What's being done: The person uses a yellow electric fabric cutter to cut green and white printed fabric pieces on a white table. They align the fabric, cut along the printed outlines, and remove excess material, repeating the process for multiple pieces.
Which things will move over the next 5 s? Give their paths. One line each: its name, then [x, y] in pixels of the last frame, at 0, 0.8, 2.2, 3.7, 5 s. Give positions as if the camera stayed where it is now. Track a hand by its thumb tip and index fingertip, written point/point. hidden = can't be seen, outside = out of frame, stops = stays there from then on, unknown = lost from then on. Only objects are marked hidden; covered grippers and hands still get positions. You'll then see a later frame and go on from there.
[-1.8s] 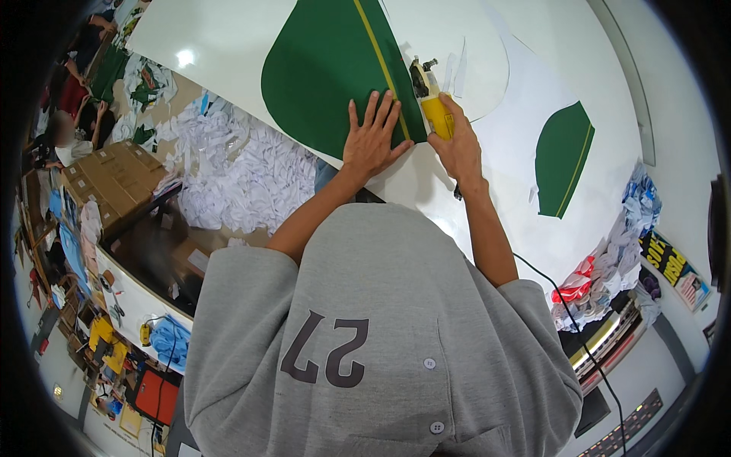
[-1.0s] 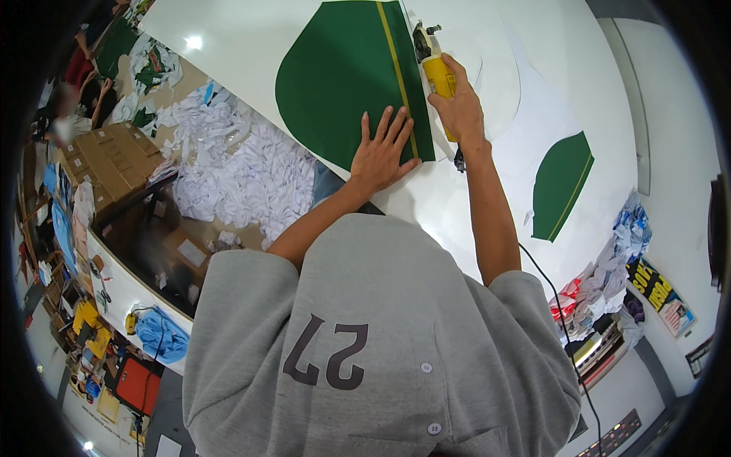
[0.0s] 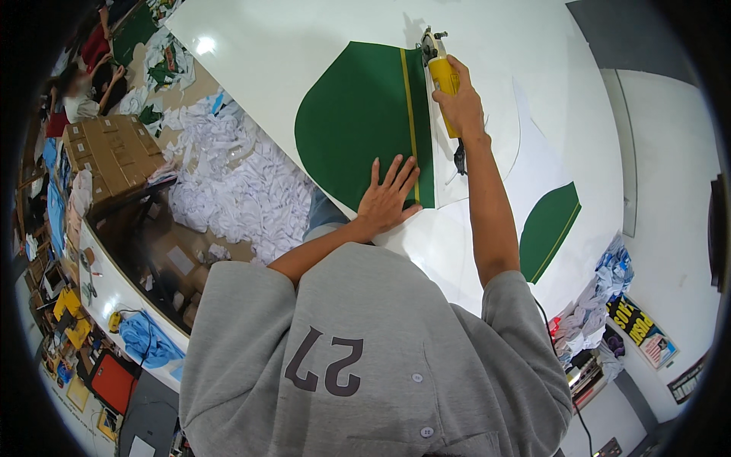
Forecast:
yellow electric fabric cutter: [441, 72] [541, 223] [517, 336] [495, 318] [513, 300]
green sleeve piece with yellow stripe: [548, 231] [548, 231] [548, 231] [494, 198] [492, 197]
white fabric offcut: [530, 166] [530, 166] [458, 187] hidden hidden
left hand: [420, 209]/[415, 170] [167, 25]/[145, 26] [353, 174]/[361, 156] [465, 224]/[483, 206] [477, 246]/[494, 225]
right hand: [435, 94]/[450, 58] [505, 221]/[531, 208] [487, 317]/[500, 316] [452, 311]/[474, 296] [475, 292]/[497, 279]

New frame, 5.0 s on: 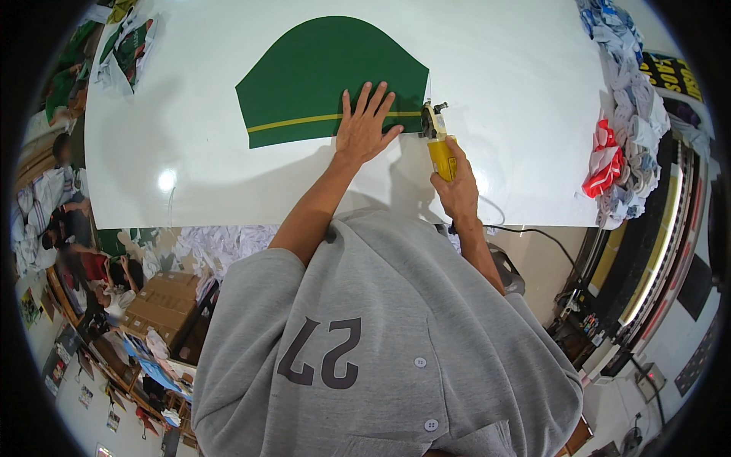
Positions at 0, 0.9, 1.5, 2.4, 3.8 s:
yellow electric fabric cutter: [440, 151] [500, 83] [567, 149] stops
green sleeve piece with yellow stripe: [331, 82] [300, 86] [221, 129] hidden hidden
large green and white printed jersey fabric: [126, 51] [126, 51] [126, 51] [120, 56] [196, 173]
left hand: [399, 128]/[391, 93] [355, 126]/[347, 99] [246, 163]/[249, 148] [142, 86]/[132, 86] [135, 204]/[143, 185]
right hand: [438, 174]/[450, 138] [495, 82]/[513, 71] [540, 121]/[554, 122] [241, 115]/[243, 93] [457, 180]/[445, 166]

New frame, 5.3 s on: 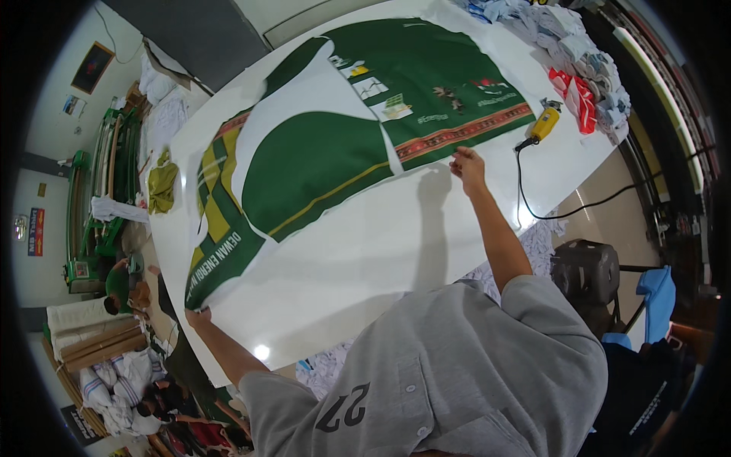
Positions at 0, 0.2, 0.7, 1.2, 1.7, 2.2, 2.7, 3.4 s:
yellow electric fabric cutter: [545, 122] [545, 122] [545, 122] [545, 122] [545, 122] [545, 122] [535, 105] [559, 94]
large green and white printed jersey fabric: [337, 131] [330, 138] [327, 144] [316, 151] [313, 152] [312, 161] [336, 151] [336, 151]
left hand: [179, 301]/[184, 292] [193, 306]/[197, 301] [258, 270]/[246, 270] [315, 231]/[306, 228] [321, 231]/[299, 230] [310, 250]/[288, 253] [336, 215]/[309, 221] [339, 229]/[311, 234]
right hand: [457, 154]/[458, 146] [454, 166]/[452, 161] [472, 125]/[478, 109] [471, 115]/[474, 114] [493, 100]/[496, 99] [486, 125]/[492, 117] [517, 116]/[539, 116] [485, 110]/[487, 92]

